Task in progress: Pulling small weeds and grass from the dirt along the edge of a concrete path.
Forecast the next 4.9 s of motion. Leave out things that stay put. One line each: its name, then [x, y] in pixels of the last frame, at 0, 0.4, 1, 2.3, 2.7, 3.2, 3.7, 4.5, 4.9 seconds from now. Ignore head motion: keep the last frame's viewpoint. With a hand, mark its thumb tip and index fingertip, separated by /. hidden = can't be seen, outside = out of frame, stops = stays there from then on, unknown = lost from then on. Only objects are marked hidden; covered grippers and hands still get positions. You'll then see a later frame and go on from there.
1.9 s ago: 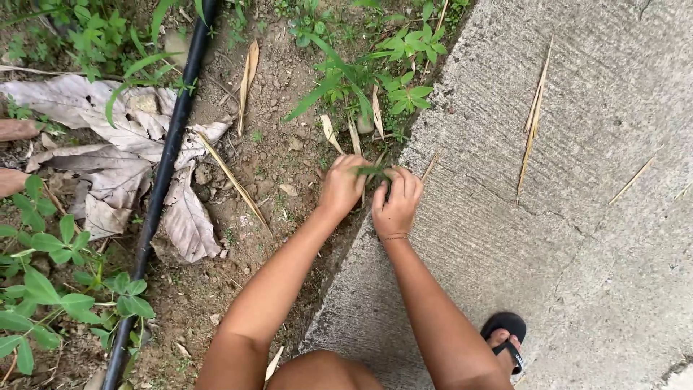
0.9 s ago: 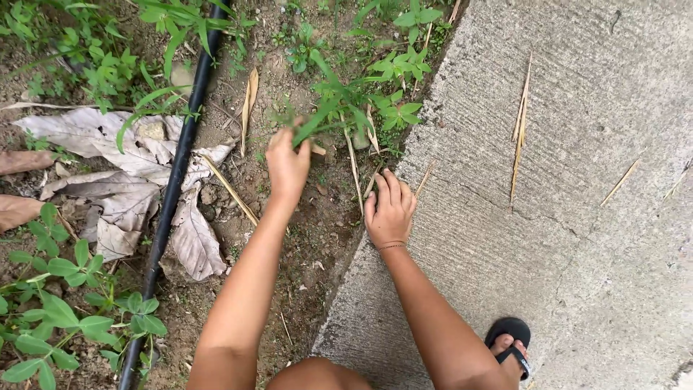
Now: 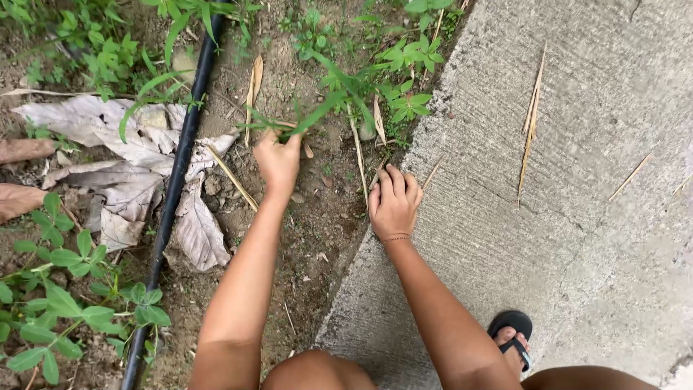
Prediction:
bunch of long grass and weeds: [346, 89] [349, 95] [354, 94] [378, 70] [304, 49] [371, 70] [308, 38] [407, 82] [406, 88]
thin pale dry stalk: [358, 157] [358, 157] [358, 157] [358, 157] [363, 132] [351, 159] [362, 116] [375, 65] [375, 65]
left hand: [301, 132]/[297, 128] [359, 129]/[351, 111] [355, 115]/[351, 101] [358, 90]/[356, 77] [328, 65]/[328, 66] [361, 97]/[360, 83] [345, 58]/[339, 53] [377, 94]/[387, 78] [383, 96]/[391, 85]

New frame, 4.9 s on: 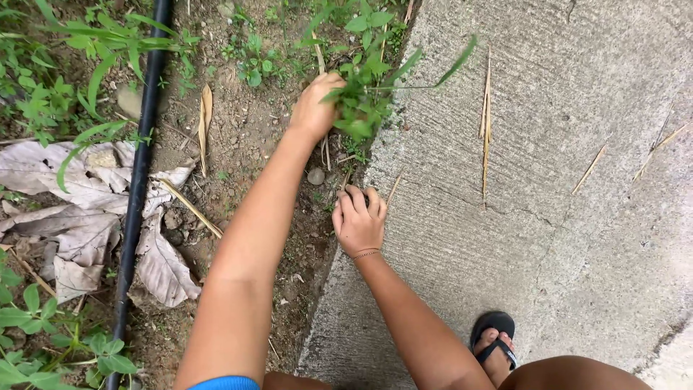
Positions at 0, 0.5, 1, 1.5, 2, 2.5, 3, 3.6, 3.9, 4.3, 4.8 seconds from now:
bunch of long grass and weeds: [360, 97] [281, 42] [374, 147] [309, 102] [380, 127] [379, 154] [364, 127] [164, 364] outside outside outside
small pale dry leaf: [165, 268] [165, 268] [165, 268] [165, 268] [165, 268] [165, 268] [165, 268] [165, 268] [165, 268] [165, 268] [214, 279]
left hand: [341, 107]/[348, 95] [291, 71]/[290, 64] [346, 153]/[359, 126] [335, 123]/[332, 116] [359, 140]/[363, 127] [368, 162]/[365, 139] [377, 151]/[365, 152] [198, 372]/[213, 368] outside outside [246, 280]/[224, 254]
right hand: [338, 204]/[341, 194] [341, 206]/[344, 195] [341, 202]/[345, 193] [342, 203]/[344, 194] [342, 200]/[345, 191] [343, 203]/[349, 194] [347, 218]/[354, 208] [319, 249]/[317, 238] outside/[234, 387] [277, 384]/[272, 380] [311, 325]/[302, 318]

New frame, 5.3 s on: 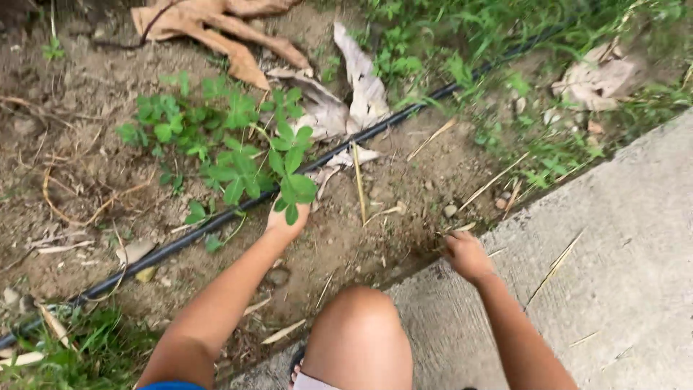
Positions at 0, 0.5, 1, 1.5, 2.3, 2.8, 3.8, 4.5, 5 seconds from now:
bunch of leafy weeds and thin grass: hidden hidden [504, 61] [504, 61] [510, 59] [493, 72] [513, 62] [446, 55] [444, 53]
small pale dry leaf: [309, 193] [326, 189] [342, 161] [374, 160] stops
left hand: [312, 191]/[313, 188] [329, 180]/[326, 167] [337, 144]/[338, 142] [385, 128]/[386, 130] [415, 129]/[422, 122] [423, 116]/[420, 103] [418, 110]/[424, 102] [408, 100]/[406, 96] [406, 100]/[404, 95]
right hand: [447, 248]/[446, 240] [535, 167]/[532, 160] [502, 114]/[500, 108] [449, 110]/[456, 94] [464, 117]/[467, 99] [446, 115]/[447, 109] [453, 98]/[458, 90] [420, 81]/[423, 68] [431, 72]/[431, 66]

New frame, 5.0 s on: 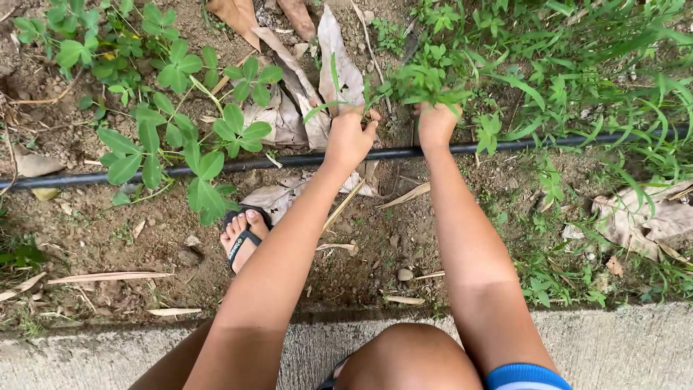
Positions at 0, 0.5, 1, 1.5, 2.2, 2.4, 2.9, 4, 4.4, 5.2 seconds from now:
bunch of leafy weeds and thin grass: [428, 87] [450, 81] [411, 69] [440, 77] [419, 42] [361, 42] [327, 59] [437, 133] [440, 148] [439, 156]
long pale dry leaf: [338, 67] [338, 67] [347, 70] [323, 96] [338, 88] stops
left hand: [374, 123]/[375, 116] [372, 122]/[372, 116] [353, 121]/[366, 89] [318, 112]/[313, 111] [320, 89]/[320, 80] [330, 88]/[327, 79] [332, 92]/[335, 82] [401, 147]/[403, 154] [400, 163]/[406, 161] [404, 174]/[409, 172]
right hand: [422, 100]/[425, 93] [427, 110]/[430, 101] [406, 89]/[410, 84] [423, 97]/[435, 92] [407, 75]/[403, 66] [365, 77]/[369, 56] [357, 77]/[360, 67] [448, 210]/[465, 191] [455, 203]/[464, 182] [454, 198]/[470, 177]

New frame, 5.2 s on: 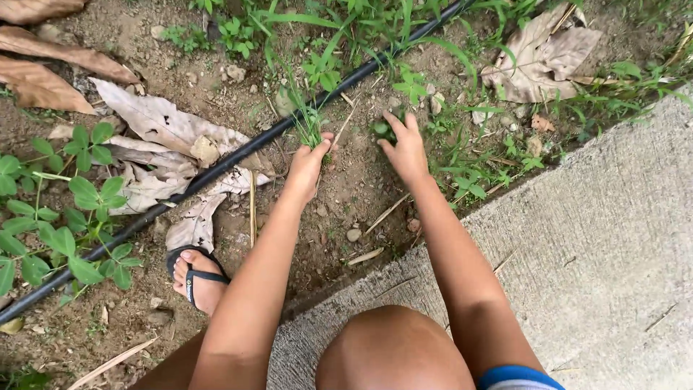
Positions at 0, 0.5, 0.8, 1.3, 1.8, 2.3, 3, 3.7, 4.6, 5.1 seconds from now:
bunch of leafy weeds and thin grass: [310, 128] [306, 133] [302, 134] [307, 132] [317, 138] [297, 152] [301, 154] [315, 157] [312, 151] [322, 150]
small dark green weed: [382, 128] [374, 131] [386, 127] [380, 143] [336, 169] hidden hidden hidden hidden hidden
left hand: [326, 143]/[332, 138] [322, 146]/[328, 141] [319, 148]/[325, 142] [325, 149]/[330, 143] [329, 147]/[341, 150] [307, 151]/[317, 160] [315, 160]/[313, 167] [330, 161]/[325, 167] [327, 160]/[317, 170] [332, 159]/[334, 171]
right hand: [382, 142]/[386, 115] [392, 135]/[394, 126] [394, 134]/[404, 121] [388, 150]/[393, 140] [335, 177]/[337, 155] [373, 129]/[382, 122] [406, 157]/[408, 150] [391, 173]/[396, 157] [377, 171]/[376, 159] [350, 174]/[352, 168]

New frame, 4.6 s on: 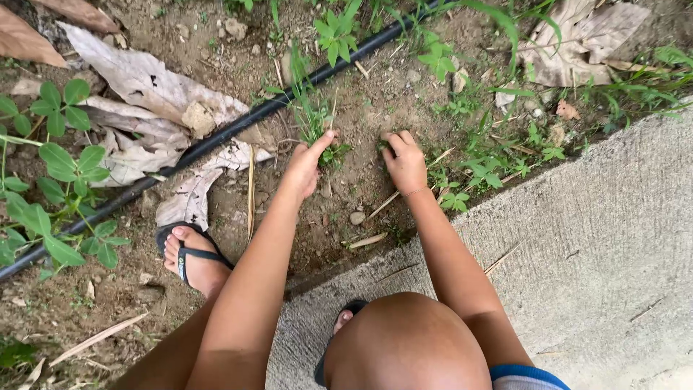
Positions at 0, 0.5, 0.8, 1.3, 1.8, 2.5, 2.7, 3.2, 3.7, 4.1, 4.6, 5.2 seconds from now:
bunch of leafy weeds and thin grass: [315, 125] [327, 124] [339, 131] [346, 134] [345, 134] [347, 133] [347, 133] [352, 131] [354, 133] [359, 137] stops
left hand: [331, 136]/[320, 144] [337, 135]/[338, 147] [359, 143]/[363, 144] [364, 147]/[367, 144] [363, 145]/[365, 142] [366, 146]/[368, 143] [367, 147]/[370, 144] [370, 149]/[371, 145] [372, 147]/[374, 146] [365, 137]/[378, 143] [372, 148]/[373, 146] [376, 149]/[378, 146]
right hand: [384, 150]/[384, 138] [356, 152]/[358, 146] [366, 169]/[385, 128] [410, 150]/[413, 143] [447, 147]/[448, 142] [432, 155]/[429, 149] [437, 153]/[436, 150] [440, 168]/[437, 151] [462, 153]/[460, 150] [373, 170]/[382, 146] [415, 168]/[418, 163] [435, 182]/[437, 169]

